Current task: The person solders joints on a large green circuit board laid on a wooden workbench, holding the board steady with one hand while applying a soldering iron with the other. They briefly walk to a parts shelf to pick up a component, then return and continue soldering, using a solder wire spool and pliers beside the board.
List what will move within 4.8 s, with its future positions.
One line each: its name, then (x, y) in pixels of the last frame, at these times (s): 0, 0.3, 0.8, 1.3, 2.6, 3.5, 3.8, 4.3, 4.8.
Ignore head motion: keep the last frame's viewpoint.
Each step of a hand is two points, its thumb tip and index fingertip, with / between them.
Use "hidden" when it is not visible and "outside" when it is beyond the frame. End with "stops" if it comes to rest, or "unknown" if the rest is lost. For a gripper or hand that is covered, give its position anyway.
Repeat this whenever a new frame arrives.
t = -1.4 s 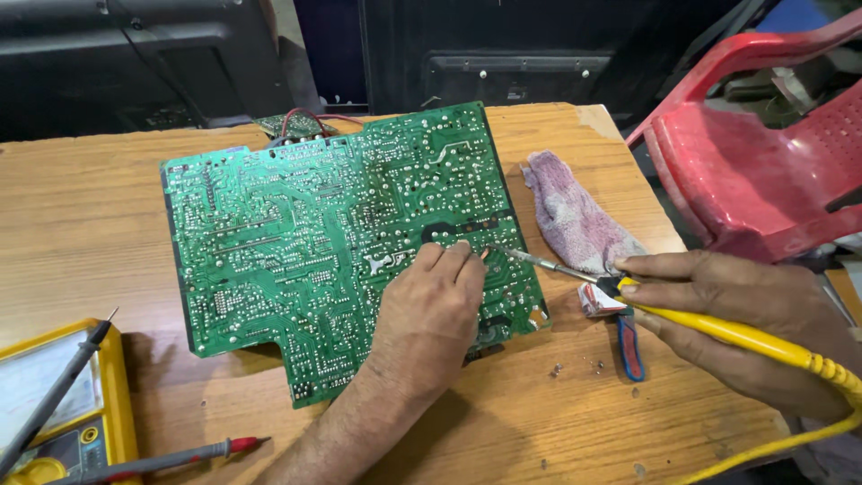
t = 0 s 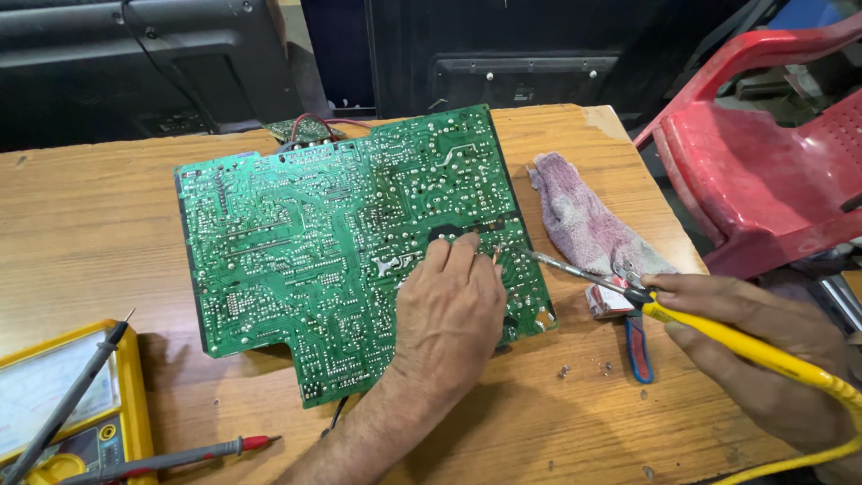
yellow soldering iron: (698, 325) (684, 324) (682, 321) (682, 320) (682, 323) (683, 324) (681, 319) (699, 306) (712, 167)
white spool of copper desoldering wick: (494, 257) (495, 256) (494, 254) hidden (493, 256) hidden hidden (478, 330) (466, 307)
left hand: (498, 272)/(484, 271) (496, 273)/(484, 273) (497, 272)/(484, 271) (504, 282)/(488, 279) (496, 280)/(487, 273) (478, 287)/(481, 274) (473, 287)/(478, 276) (479, 262)/(472, 260) (470, 249)/(460, 254)
right hand: (678, 329)/(664, 296) (663, 331)/(650, 295) (659, 327)/(649, 291) (669, 327)/(642, 297) (669, 337)/(642, 297) (669, 333)/(647, 299) (668, 328)/(648, 294) (691, 314)/(672, 278) (744, 144)/(698, 157)

